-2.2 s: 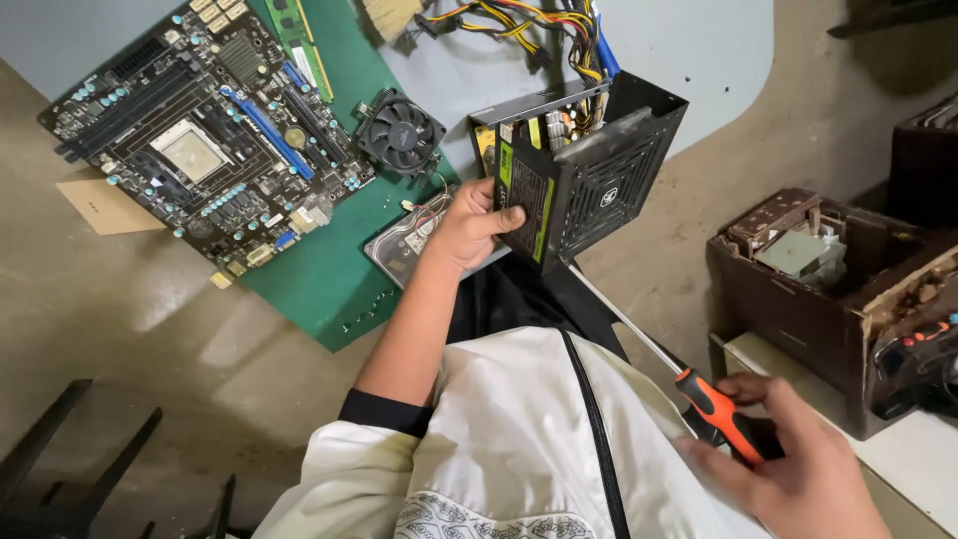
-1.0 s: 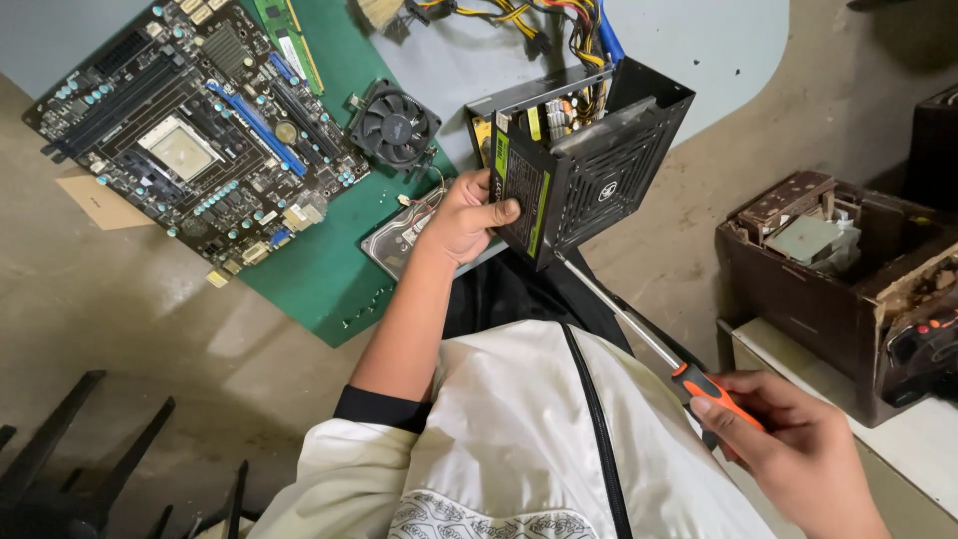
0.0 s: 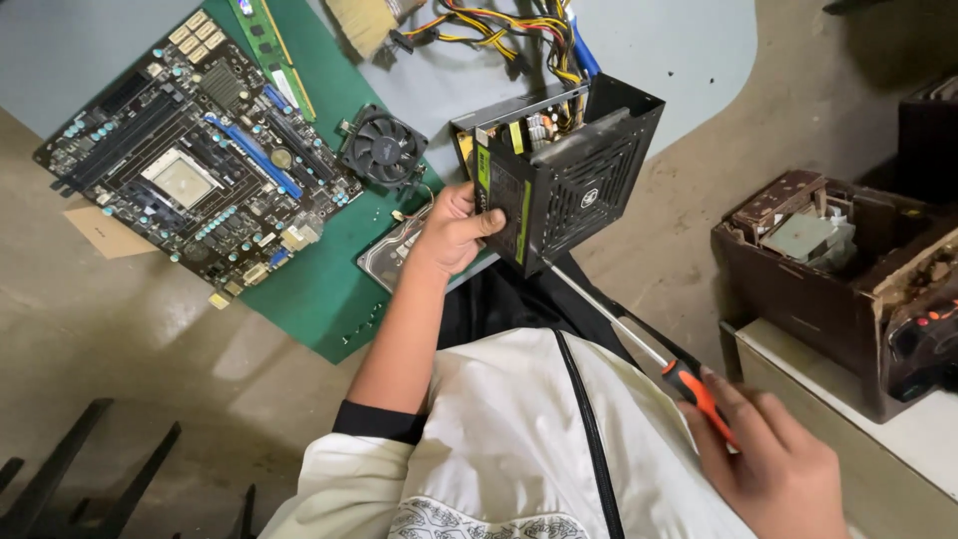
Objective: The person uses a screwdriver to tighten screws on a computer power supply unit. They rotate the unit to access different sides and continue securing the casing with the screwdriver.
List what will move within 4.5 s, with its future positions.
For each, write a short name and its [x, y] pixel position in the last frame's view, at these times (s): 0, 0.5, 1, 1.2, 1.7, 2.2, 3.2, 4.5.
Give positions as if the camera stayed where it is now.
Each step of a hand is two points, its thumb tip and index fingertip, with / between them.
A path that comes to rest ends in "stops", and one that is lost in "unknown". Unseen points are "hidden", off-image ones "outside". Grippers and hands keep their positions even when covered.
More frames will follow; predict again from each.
long screwdriver with orange and black handle: [668, 367] [656, 372] [653, 374] [651, 374] [652, 372] [661, 367] [663, 364] [835, 9]
left hand: [504, 218]/[509, 198] [503, 215]/[509, 197] [502, 215]/[509, 190] [501, 213]/[507, 191] [501, 212]/[508, 187] [501, 208]/[508, 191] [505, 209]/[512, 188] [491, 203]/[501, 177]
right hand: [692, 403]/[708, 375] [684, 415]/[697, 389] [690, 406]/[678, 405] [694, 400]/[680, 403] [700, 383]/[677, 410] [697, 419]/[707, 391] [697, 394]/[690, 395] [819, 57]/[836, 53]

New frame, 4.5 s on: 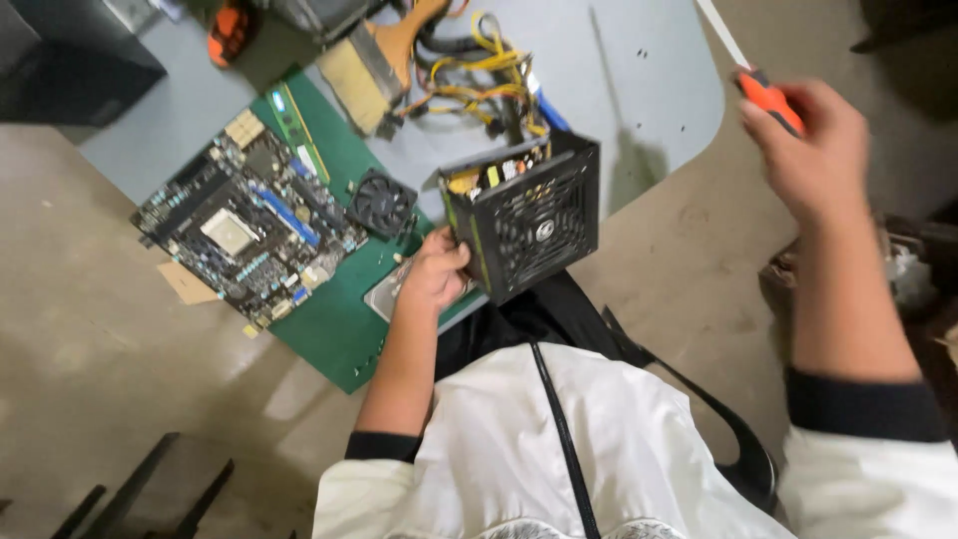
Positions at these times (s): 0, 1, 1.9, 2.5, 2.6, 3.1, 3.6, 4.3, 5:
black computer power supply unit: [527, 214] [517, 224] [511, 227] [517, 223] [518, 221] [518, 221] [517, 221] [509, 217] [504, 217]
long screwdriver with orange and black handle: [744, 70] outside stops
left hand: [470, 249]/[483, 227] [464, 265]/[463, 243] [449, 254]/[435, 216] [475, 225]/[442, 202] [477, 223]/[444, 199] [476, 214]/[446, 201] [475, 196]/[442, 190] [473, 179]/[438, 196] [455, 192]/[436, 198]
right hand: [746, 110]/[763, 105] [581, 216]/[567, 176] [565, 215]/[550, 175] [565, 215]/[556, 179] [565, 211]/[556, 180] [563, 199]/[555, 179] [559, 197]/[551, 180] [555, 195]/[549, 180] [550, 193]/[549, 188]

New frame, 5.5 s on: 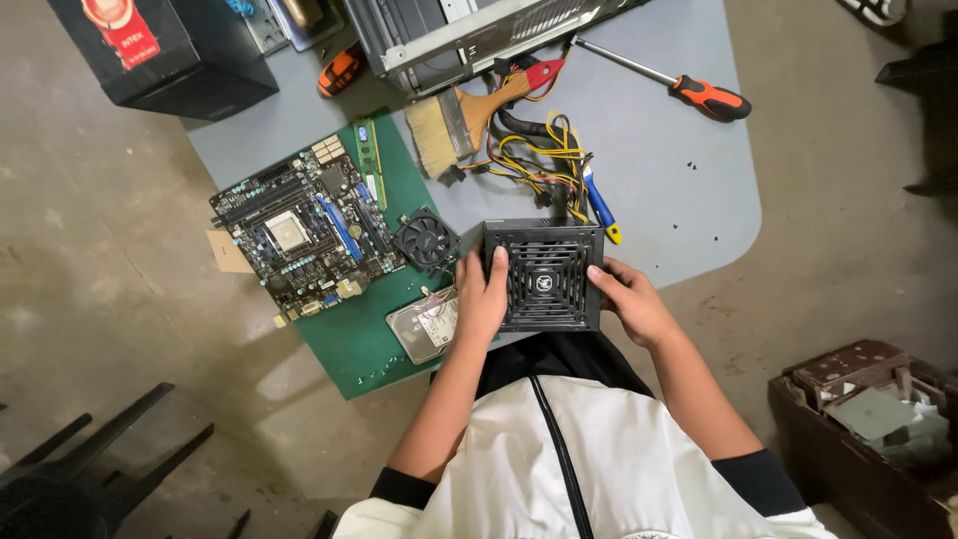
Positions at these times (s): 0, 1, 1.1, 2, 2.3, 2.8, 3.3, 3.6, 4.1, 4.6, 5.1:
long screwdriver with orange and black handle: [672, 84] [672, 84] [672, 84] [672, 84] [672, 84] [669, 86] [696, 106] [670, 270] [572, 329] [554, 324] [508, 306]
left hand: [504, 247]/[481, 247] [491, 241]/[486, 237] [497, 238]/[488, 241] [498, 254]/[477, 253] [497, 255]/[473, 251] [505, 286]/[463, 246] [494, 302]/[457, 271] [504, 278]/[498, 294] [544, 269]/[559, 276] [543, 264]/[559, 275] [532, 259]/[546, 269]
right hand: [584, 265]/[582, 258] [588, 269]/[576, 274] [591, 268]/[576, 275] [593, 260]/[584, 262] [588, 256]/[581, 254] [714, 125]/[744, 76] [738, 139]/[752, 126] [736, 315]/[735, 276] [636, 377]/[632, 339] [614, 374]/[618, 333] [587, 358]/[575, 306]

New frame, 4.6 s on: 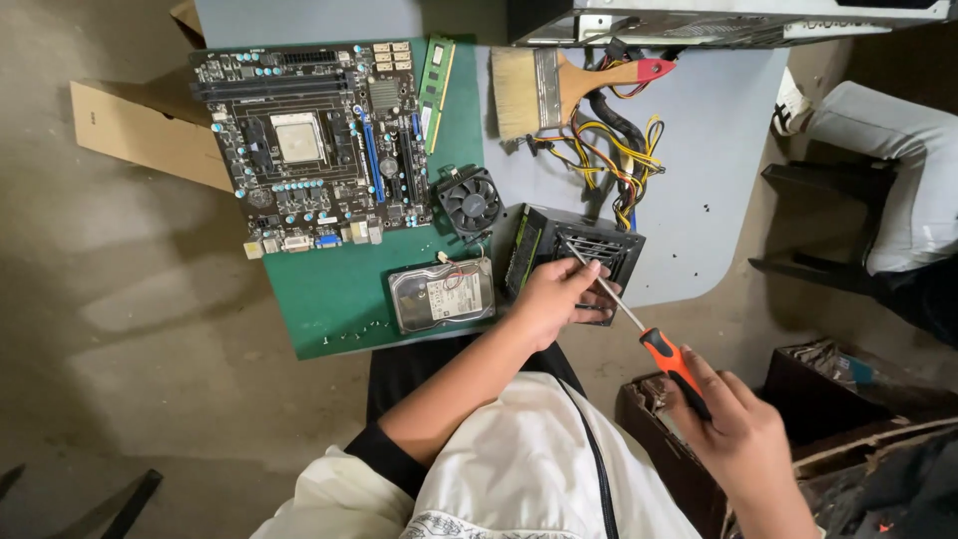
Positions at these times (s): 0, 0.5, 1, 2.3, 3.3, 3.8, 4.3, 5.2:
long screwdriver with orange and black handle: [645, 332] [635, 309] [625, 315] [612, 284] [618, 285] [613, 298] [593, 260] [612, 280]
left hand: [598, 263]/[605, 277] [592, 256]/[599, 269] [601, 312]/[598, 305] [602, 315]/[597, 310] [601, 319]/[596, 315] [606, 318]/[602, 314] [605, 319]/[600, 316] [602, 316]/[593, 314]
right hand: [671, 387]/[689, 352] [681, 374]/[688, 323] [664, 381]/[682, 337] [651, 348]/[675, 314] [671, 350]/[688, 320] [670, 354]/[663, 347] [654, 313]/[673, 295] [668, 337]/[700, 333]

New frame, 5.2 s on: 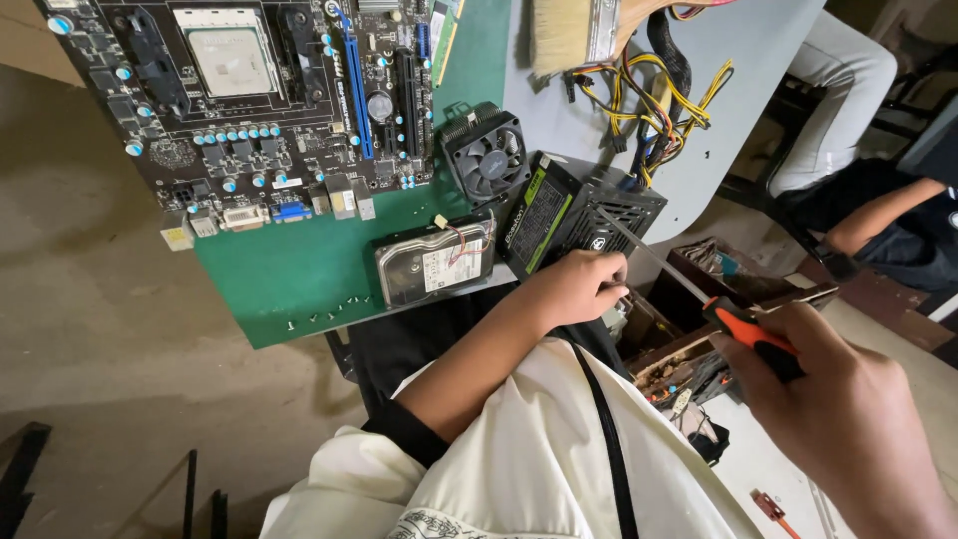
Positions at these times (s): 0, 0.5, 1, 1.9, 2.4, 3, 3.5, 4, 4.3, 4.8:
black computer power supply unit: [584, 222] [587, 225] [598, 237] [610, 241] stops
long screwdriver with orange and black handle: [708, 304] [713, 303] [771, 251] [698, 316] [689, 316] [692, 290] [681, 297] [675, 299] stops
small black screw: [708, 151] [708, 151] [708, 151] hidden hidden hidden hidden [594, 185] [585, 182] [596, 189]
left hand: [621, 290]/[610, 286] [621, 290]/[613, 282] [586, 269]/[568, 243] [681, 143]/[684, 134] [693, 145]/[687, 140] [587, 189]/[579, 182] [575, 184]/[572, 174] [573, 178]/[569, 162] [564, 177]/[566, 153] [580, 184]/[582, 160]
right hand: [734, 349]/[766, 346] [734, 349]/[780, 342] [770, 285]/[772, 269] [689, 339]/[686, 324] [680, 340]/[677, 324] [682, 317]/[681, 303] [672, 325]/[669, 311] [667, 329]/[665, 310] stops

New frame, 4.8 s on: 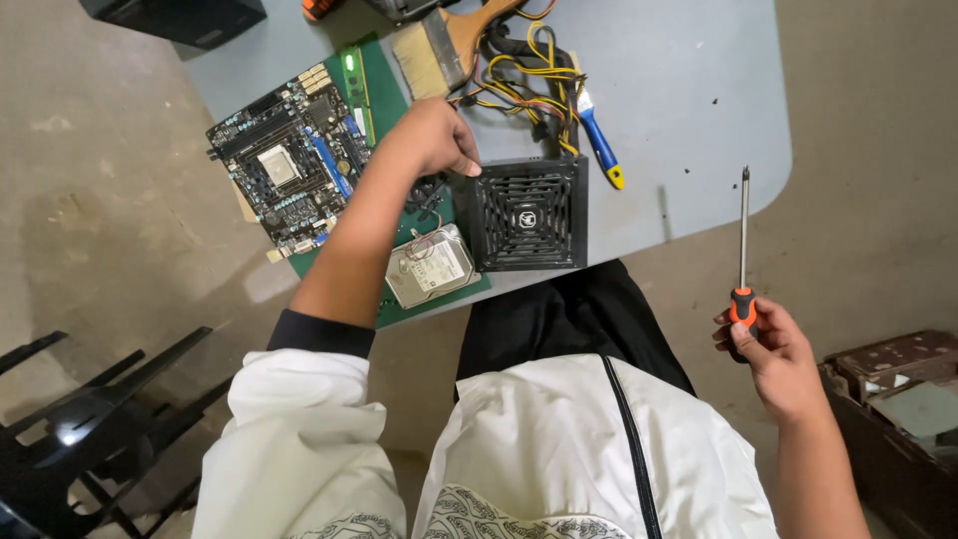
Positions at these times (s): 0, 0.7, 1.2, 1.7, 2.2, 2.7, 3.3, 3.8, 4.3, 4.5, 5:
long screwdriver with orange and black handle: [742, 283] [692, 284] [592, 260] [573, 259] stops
small black screw: [479, 174] [474, 178] [465, 174] [459, 171] [455, 170] [457, 172] [459, 174] [464, 177] [464, 180] [464, 180] [456, 176]
left hand: [478, 176]/[480, 159] [486, 179]/[487, 169] [480, 177]/[485, 167] [480, 182]/[481, 167] [479, 184]/[482, 168] [479, 182]/[485, 170] [482, 182]/[487, 171] [486, 181]/[491, 176] stops
right hand: [738, 327]/[736, 302] [691, 331]/[691, 300] [613, 301]/[614, 269] [597, 299]/[595, 267] stops

